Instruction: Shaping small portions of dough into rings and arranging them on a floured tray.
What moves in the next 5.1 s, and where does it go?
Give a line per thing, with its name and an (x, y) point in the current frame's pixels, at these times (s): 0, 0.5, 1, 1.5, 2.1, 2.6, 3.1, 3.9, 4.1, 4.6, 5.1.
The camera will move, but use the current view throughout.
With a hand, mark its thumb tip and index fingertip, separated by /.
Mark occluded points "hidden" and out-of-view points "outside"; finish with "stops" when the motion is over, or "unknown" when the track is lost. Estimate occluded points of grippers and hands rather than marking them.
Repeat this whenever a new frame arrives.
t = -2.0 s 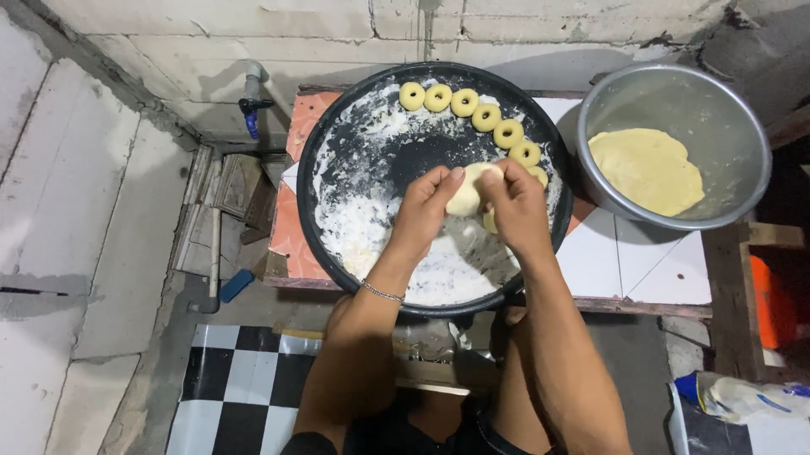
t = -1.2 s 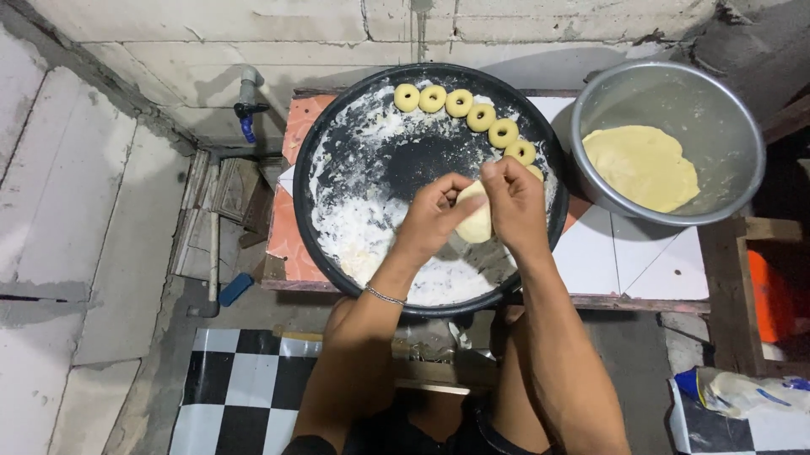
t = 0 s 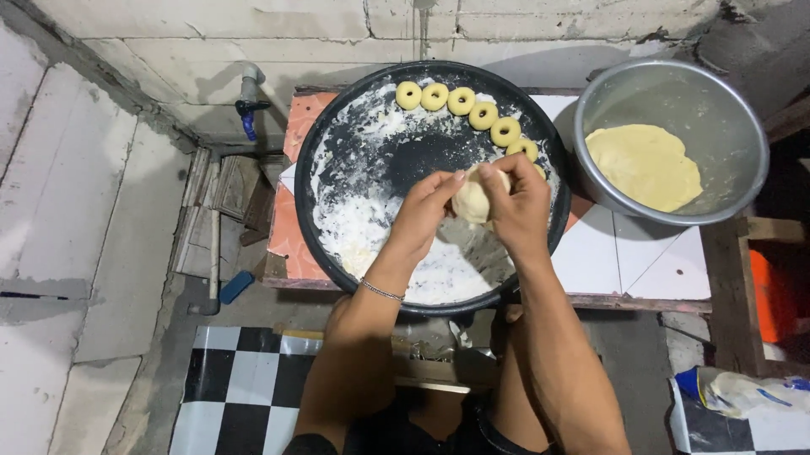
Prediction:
left hand: (464, 173)/(470, 187) (480, 192)/(475, 180) (466, 180)/(471, 185) (467, 183)/(476, 187) (478, 190)/(471, 192) (463, 173)/(472, 178) (478, 183)/(475, 166) (487, 204)/(474, 184) (482, 193)/(472, 177) (475, 186)/(479, 183) (486, 189)/(483, 192)
right hand: (487, 164)/(487, 171) (496, 165)/(490, 169) (480, 168)/(480, 182) (488, 167)/(491, 179) (479, 169)/(475, 178) (477, 169)/(478, 185) (508, 157)/(502, 176) (508, 160)/(496, 177) (499, 162)/(484, 178) (494, 163)/(490, 185) (514, 158)/(506, 171)

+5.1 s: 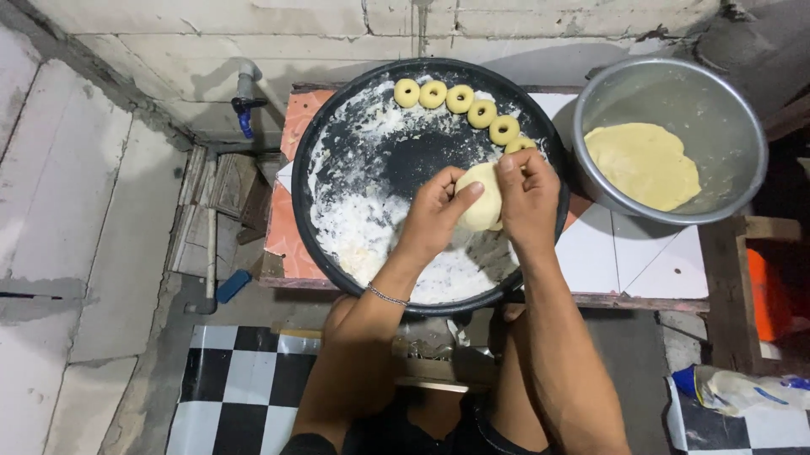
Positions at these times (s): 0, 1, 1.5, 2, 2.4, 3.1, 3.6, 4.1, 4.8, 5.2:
small piece of pale dough: (480, 197) (465, 200) (467, 196) (460, 195) (460, 196) (467, 194) (465, 207) (475, 204) stops
left hand: (484, 187)/(482, 190) (458, 174)/(464, 174) (458, 171)/(465, 178) (470, 180)/(467, 175) (466, 180)/(465, 175) (472, 182)/(470, 177) (470, 184)/(471, 189) (475, 182)/(478, 187) stops
right hand: (512, 156)/(504, 169) (484, 164)/(483, 175) (488, 162)/(480, 181) (488, 162)/(480, 181) (481, 168)/(472, 189) (497, 159)/(476, 174) (482, 164)/(478, 188) (501, 163)/(496, 177) (486, 163)/(481, 177) (492, 160)/(487, 181)

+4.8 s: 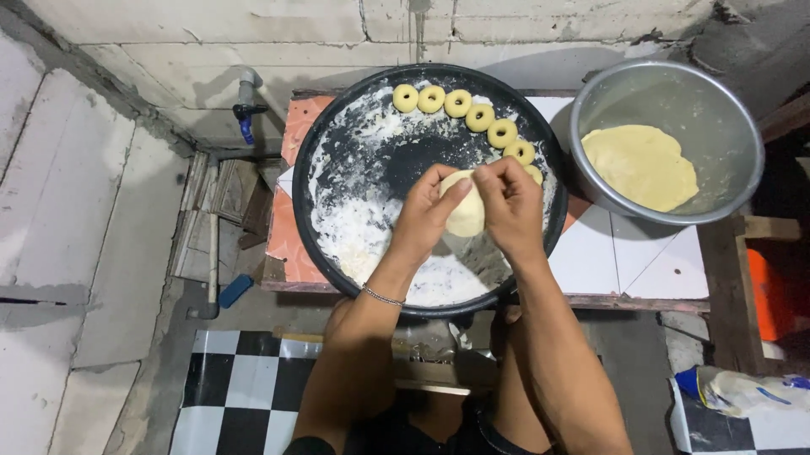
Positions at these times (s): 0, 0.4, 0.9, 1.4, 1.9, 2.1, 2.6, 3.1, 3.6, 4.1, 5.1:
small piece of pale dough: (463, 205) (469, 205) (478, 199) (469, 201) (472, 201) (463, 209) (470, 205) (465, 202) (471, 180) (466, 186) (465, 194)
left hand: (473, 183)/(469, 182) (473, 184)/(474, 186) (492, 215)/(485, 189) (466, 181)/(471, 179) (465, 179)/(467, 180) (465, 180)/(468, 182) (472, 185)/(472, 180) (460, 178)/(460, 169) (465, 184)/(449, 155) (456, 176)/(440, 151) (436, 166)/(441, 151)
right hand: (484, 166)/(479, 179) (490, 163)/(486, 183) (506, 158)/(497, 180) (478, 168)/(480, 182) (504, 159)/(492, 176) (481, 166)/(477, 184) (493, 161)/(490, 183) (492, 162)/(484, 183) (463, 188)/(474, 169) (479, 172)/(479, 174) (496, 167)/(484, 193)

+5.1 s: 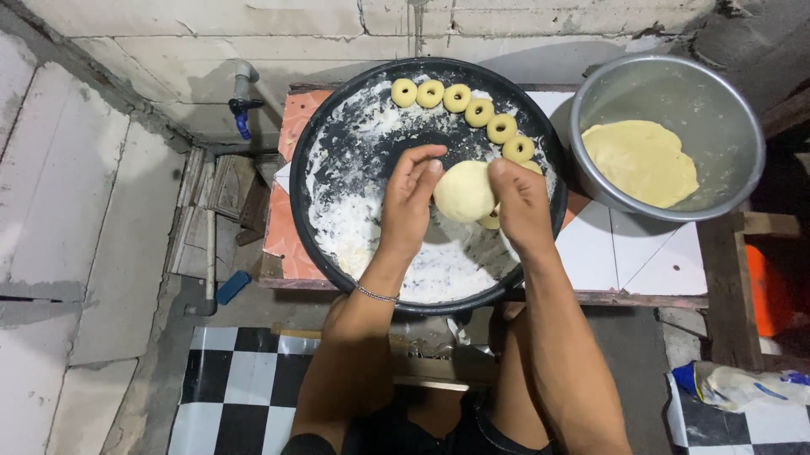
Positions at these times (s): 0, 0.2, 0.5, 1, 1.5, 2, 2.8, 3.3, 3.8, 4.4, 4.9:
small piece of pale dough: (464, 191) (466, 190) (462, 191) (463, 185) (462, 182) (451, 186) (457, 199) (454, 199) (459, 204) stops
left hand: (436, 162)/(440, 147) (468, 180)/(463, 173) (453, 165)/(460, 179) (448, 166)/(454, 171) (453, 172)/(451, 169) (418, 159)/(433, 174) (437, 162)/(450, 186) (436, 159)/(448, 187) (445, 168)/(452, 197) (449, 172)/(458, 204) (444, 172)/(449, 167)
right hand: (496, 163)/(483, 190) (466, 177)/(474, 188) (470, 174)/(475, 193) (459, 182)/(465, 181) (460, 196)/(472, 168) (451, 208)/(454, 173) (476, 176)/(469, 186) (472, 179)/(463, 183) (484, 169)/(468, 191) (465, 184)/(465, 194) (456, 184)/(461, 195)

